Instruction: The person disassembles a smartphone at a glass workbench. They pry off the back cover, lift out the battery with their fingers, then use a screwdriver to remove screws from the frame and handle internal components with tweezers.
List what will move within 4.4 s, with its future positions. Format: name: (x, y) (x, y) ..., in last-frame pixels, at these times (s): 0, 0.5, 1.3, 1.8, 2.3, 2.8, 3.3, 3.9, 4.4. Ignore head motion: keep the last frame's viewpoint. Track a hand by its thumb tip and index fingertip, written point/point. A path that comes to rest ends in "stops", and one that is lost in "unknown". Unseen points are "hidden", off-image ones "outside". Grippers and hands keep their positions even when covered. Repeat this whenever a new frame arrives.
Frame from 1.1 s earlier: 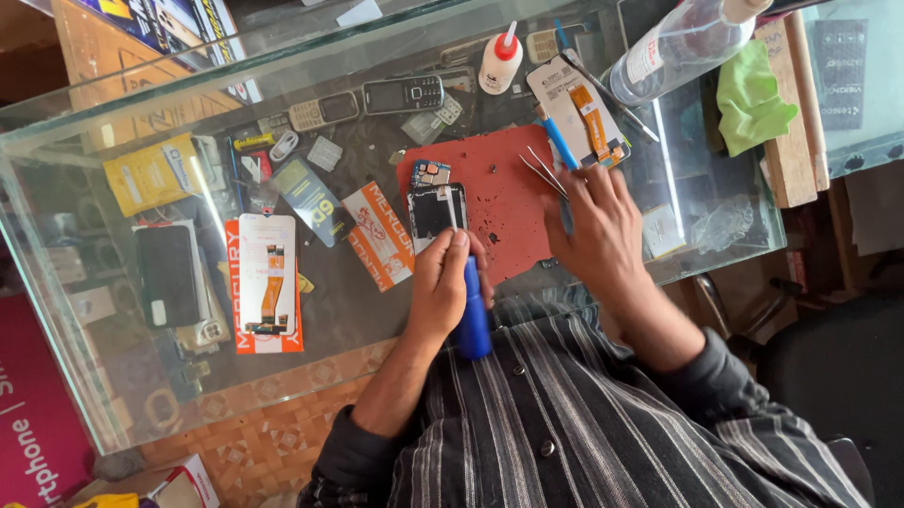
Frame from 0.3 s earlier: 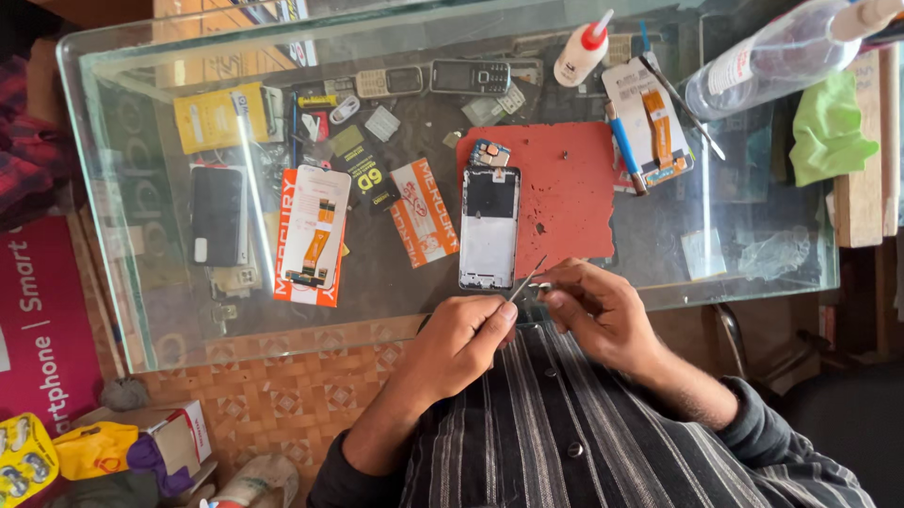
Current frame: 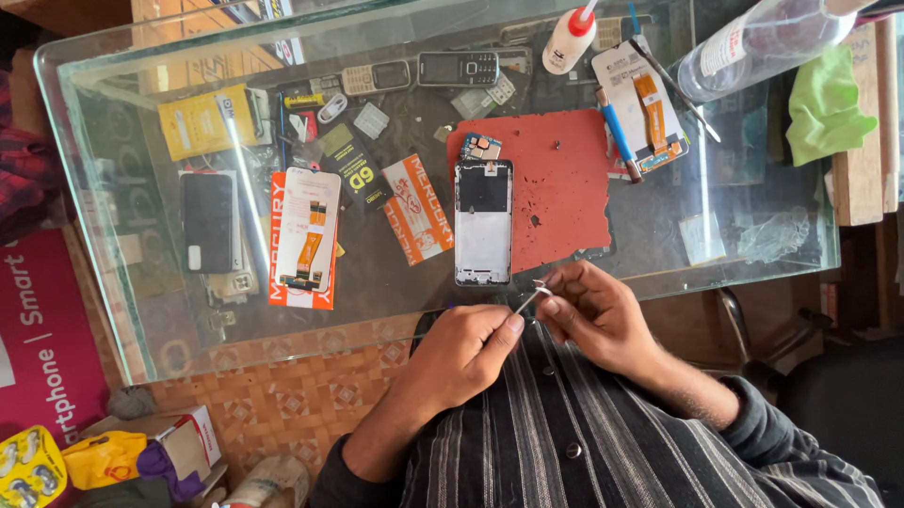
blue electric screwdriver: (521, 306) (525, 347) (502, 288) (538, 321) (577, 274) (689, 196) (757, 146) stops
metal tweezers: (544, 289) (547, 332) (625, 268) (751, 194) (756, 145) (756, 145) (756, 145) hidden hidden
opened smartphone frame: (483, 223) (483, 223) (483, 223) (483, 223) (483, 223) (490, 204) (483, 210) (463, 218) (482, 246)
small blue circuit board: (480, 147) (480, 147) (480, 147) (480, 147) (480, 147) (480, 147) (480, 147) (492, 162) (526, 169)
left hand: (519, 319)/(500, 341) (516, 366)/(494, 384) (484, 311)/(479, 342) (515, 260)/(525, 291) (548, 244)/(534, 210) (535, 199)/(459, 158) (510, 198)/(442, 154) (494, 211)/(442, 171) (439, 213)/(465, 178)
right hand: (551, 300)/(545, 288) (556, 342)/(559, 351) (625, 282)/(625, 270) (729, 192)/(756, 165) (677, 190)/(696, 153) (655, 219)/(680, 179) (624, 183)/(648, 149) (500, 179)/(510, 148) (558, 185)/(568, 154)

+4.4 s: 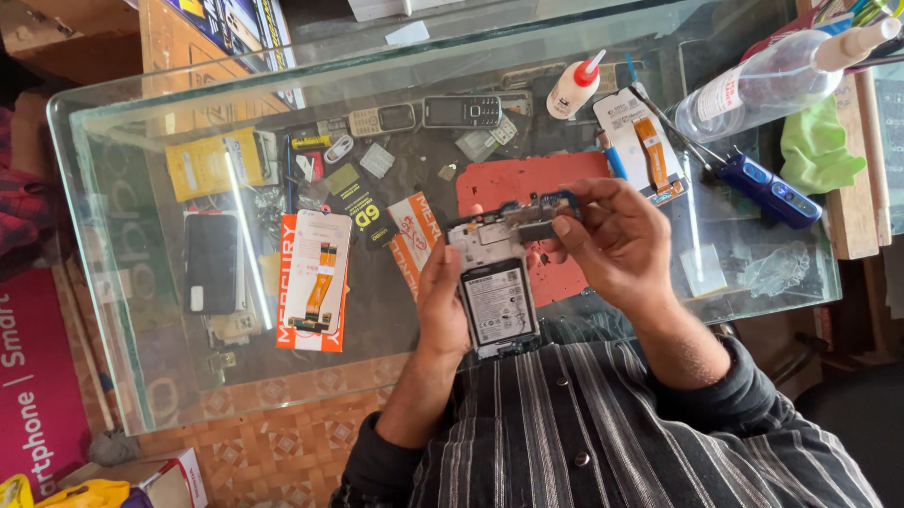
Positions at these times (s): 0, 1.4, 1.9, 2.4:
opened smartphone frame: (494, 286) (520, 289) stops
small blue circuit board: (537, 212) (517, 245) (519, 256) (515, 253)
left hand: (447, 252)/(472, 217) (507, 263)/(481, 209) (508, 269)/(500, 229) (516, 266)/(498, 223)
right hand: (564, 224)/(572, 193) (548, 239)/(548, 217) (547, 251)/(555, 245) (547, 256)/(548, 236)

